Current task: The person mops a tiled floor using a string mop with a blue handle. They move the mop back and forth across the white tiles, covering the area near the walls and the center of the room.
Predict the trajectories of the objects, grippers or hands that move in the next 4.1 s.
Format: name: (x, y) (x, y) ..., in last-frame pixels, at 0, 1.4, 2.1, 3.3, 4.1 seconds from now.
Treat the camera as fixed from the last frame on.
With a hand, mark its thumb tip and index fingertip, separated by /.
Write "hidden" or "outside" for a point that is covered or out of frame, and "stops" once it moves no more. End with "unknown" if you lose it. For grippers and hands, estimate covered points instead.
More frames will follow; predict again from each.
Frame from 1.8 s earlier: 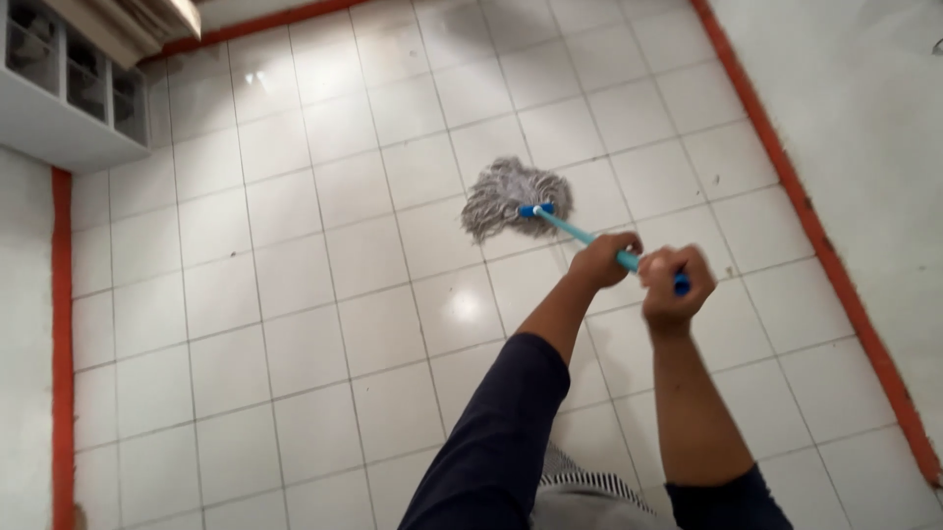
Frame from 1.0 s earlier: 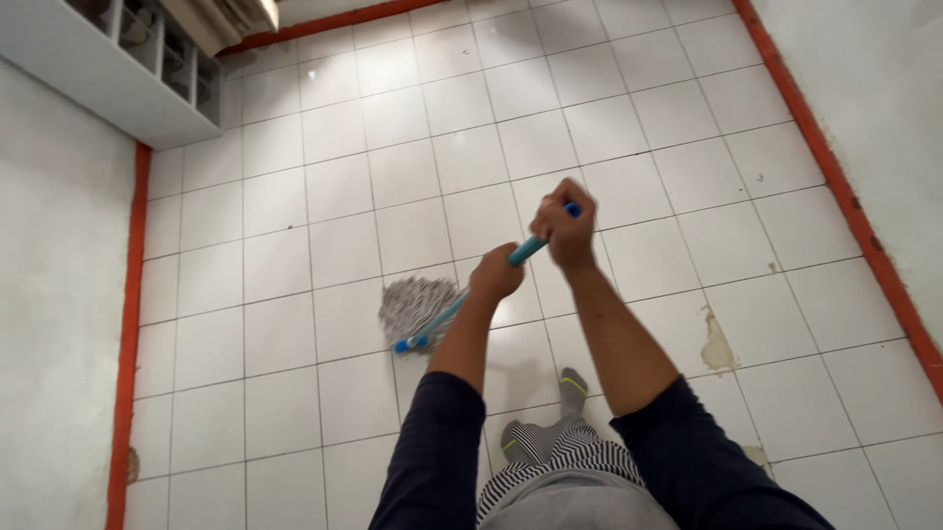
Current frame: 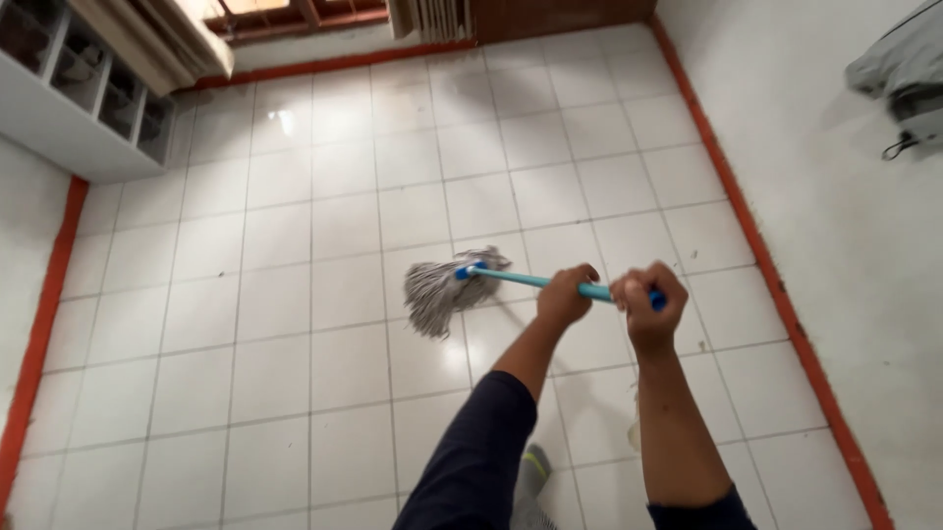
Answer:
string mop with blue handle: (477, 271) (513, 171) (536, 219) (600, 232) (667, 261)
left hand: (586, 290)/(594, 281) (577, 247)/(580, 236) (623, 289)/(635, 277) (702, 299)/(709, 297) (754, 339)/(765, 325)
right hand: (626, 277)/(642, 299) (597, 230)/(598, 248) (643, 271)/(643, 280) (749, 292)/(749, 307) (804, 315)/(811, 324)

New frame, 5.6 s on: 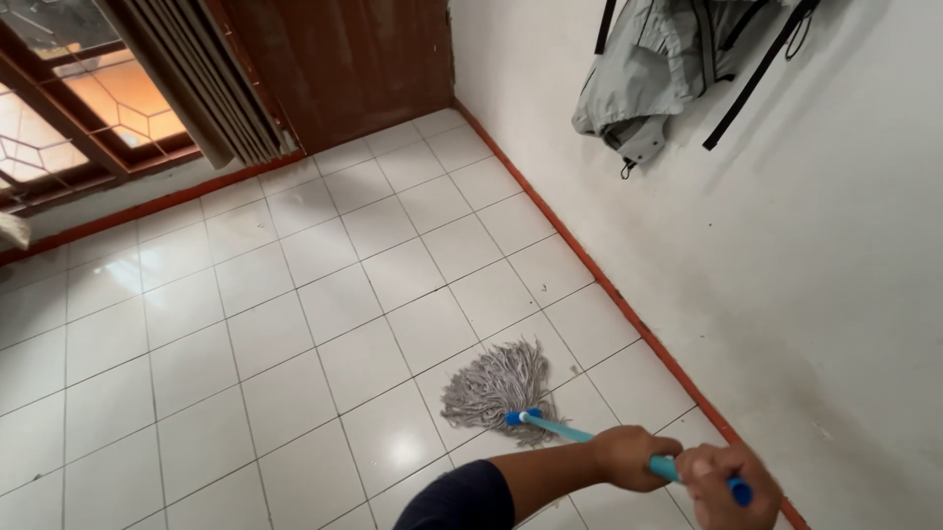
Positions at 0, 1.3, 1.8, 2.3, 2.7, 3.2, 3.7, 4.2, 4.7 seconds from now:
string mop with blue handle: (528, 418) (419, 217) (476, 297) (585, 406) (523, 322) (467, 233) (500, 305) (511, 335) (456, 228)
left hand: (670, 476)/(670, 469) (478, 229)/(483, 214) (566, 332)/(572, 319) (689, 392)/(684, 387) (595, 321)/(590, 301) (513, 256)/(516, 247) (587, 387)/(586, 378) (638, 481)/(636, 460) (510, 287)/(517, 279)
right hand: (693, 454)/(706, 477) (455, 193)/(466, 206) (585, 308)/(587, 329) (728, 355)/(740, 384) (598, 273)/(609, 288) (506, 231)/(515, 243) (602, 394)/(602, 408) (635, 485)/(640, 492) (486, 278)/(489, 284)

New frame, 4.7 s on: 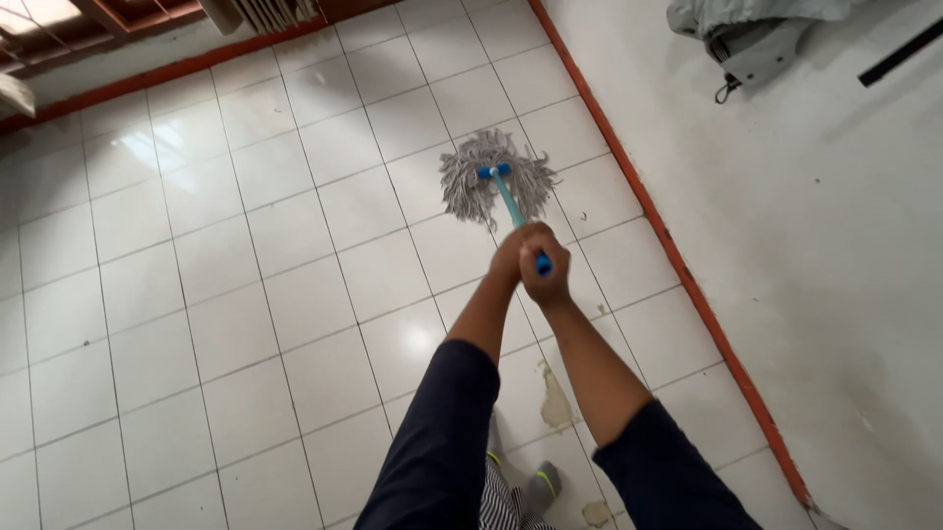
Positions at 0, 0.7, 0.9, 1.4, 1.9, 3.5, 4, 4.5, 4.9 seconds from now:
string mop with blue handle: (495, 174) (513, 206) (558, 285) (624, 335) (570, 158) (662, 108) (713, 258) (681, 219) (634, 90)
left hand: (551, 250)/(562, 241) (589, 337)/(598, 324) (670, 443)/(677, 431) (740, 507)/(746, 498) (629, 262)/(640, 246) (714, 229)/(721, 212) (870, 385)/(874, 385) (831, 340)/(822, 339) (727, 196)/(726, 196)
right hand: (526, 248)/(528, 254) (585, 348)/(583, 354) (688, 474)/(676, 471) outside (629, 268)/(626, 265) (761, 225)/(750, 225) unknown

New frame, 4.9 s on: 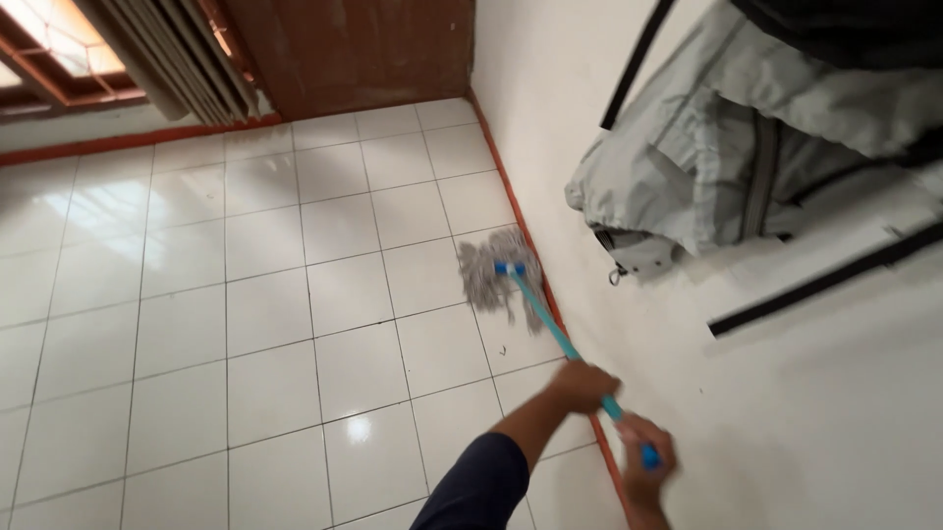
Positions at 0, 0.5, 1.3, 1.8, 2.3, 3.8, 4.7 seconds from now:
string mop with blue handle: (511, 271) (478, 203) (412, 429) (355, 284) (310, 319) (170, 380) outside
left hand: (603, 400)/(604, 398) (524, 326)/(544, 302) outside (472, 376)/(478, 365) (427, 411)/(434, 399) (341, 441)/(345, 424) outside
right hand: (628, 427)/(629, 424) (532, 308)/(537, 322) (569, 516)/(575, 521) (454, 385)/(458, 387) (401, 437)/(409, 443) (301, 474)/(310, 484) outside

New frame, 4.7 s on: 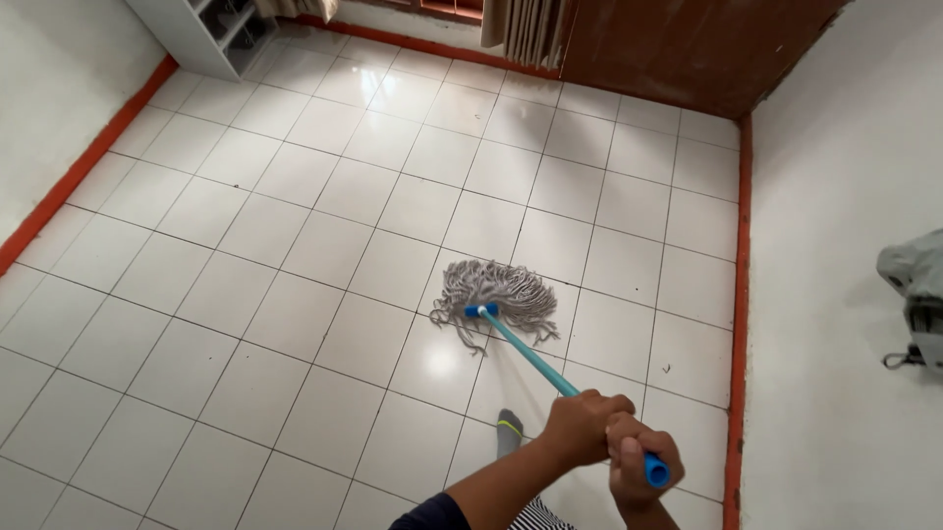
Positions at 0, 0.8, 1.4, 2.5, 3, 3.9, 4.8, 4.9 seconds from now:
string mop with blue handle: (483, 312) (455, 130) (452, 161) (392, 105) (415, 254) (353, 129) (372, 215) (405, 232)
left hand: (623, 427)/(623, 420) (509, 228)/(513, 224) (542, 265)/(542, 258) (447, 224)/(454, 209) (527, 418)/(527, 408) (429, 243)/(439, 238) (513, 326)/(512, 319) (556, 356)/(555, 351)
right hand: (626, 436)/(630, 450) (499, 223)/(500, 231) (531, 242)/(533, 256) (429, 204)/(428, 211) (527, 423)/(521, 419) (389, 218)/(388, 228) (499, 326)/(494, 329) (549, 362)/(541, 360)

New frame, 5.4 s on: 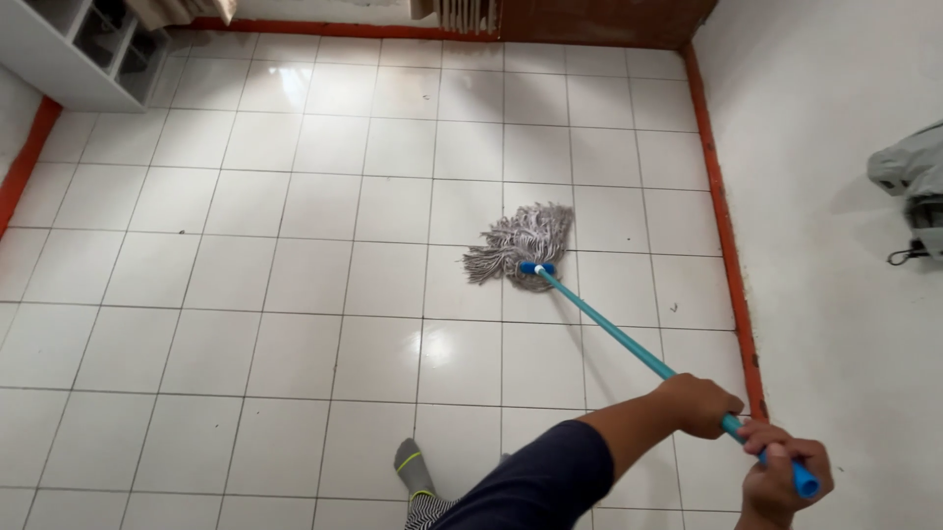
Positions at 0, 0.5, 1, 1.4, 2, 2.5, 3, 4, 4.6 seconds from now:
string mop with blue handle: (539, 271) (380, 221) (255, 219) (361, 201) (642, 200) (559, 248) (285, 265) (278, 337) (274, 369)
left hand: (722, 424)/(720, 427) (541, 327)/(544, 320) (413, 286)/(417, 266) (507, 253)/(515, 250) (727, 350)/(727, 349) (688, 378)/(690, 379) (459, 310)/(461, 302) (481, 369)/(489, 362) (500, 390)/(500, 387)
right hand: (775, 437)/(778, 447) (554, 332)/(556, 333) (401, 277)/(409, 285) (519, 258)/(529, 265) (747, 358)/(747, 363) (725, 383)/(727, 390) (461, 307)/(465, 311) (498, 393)/(490, 387) (533, 397)/(543, 400)

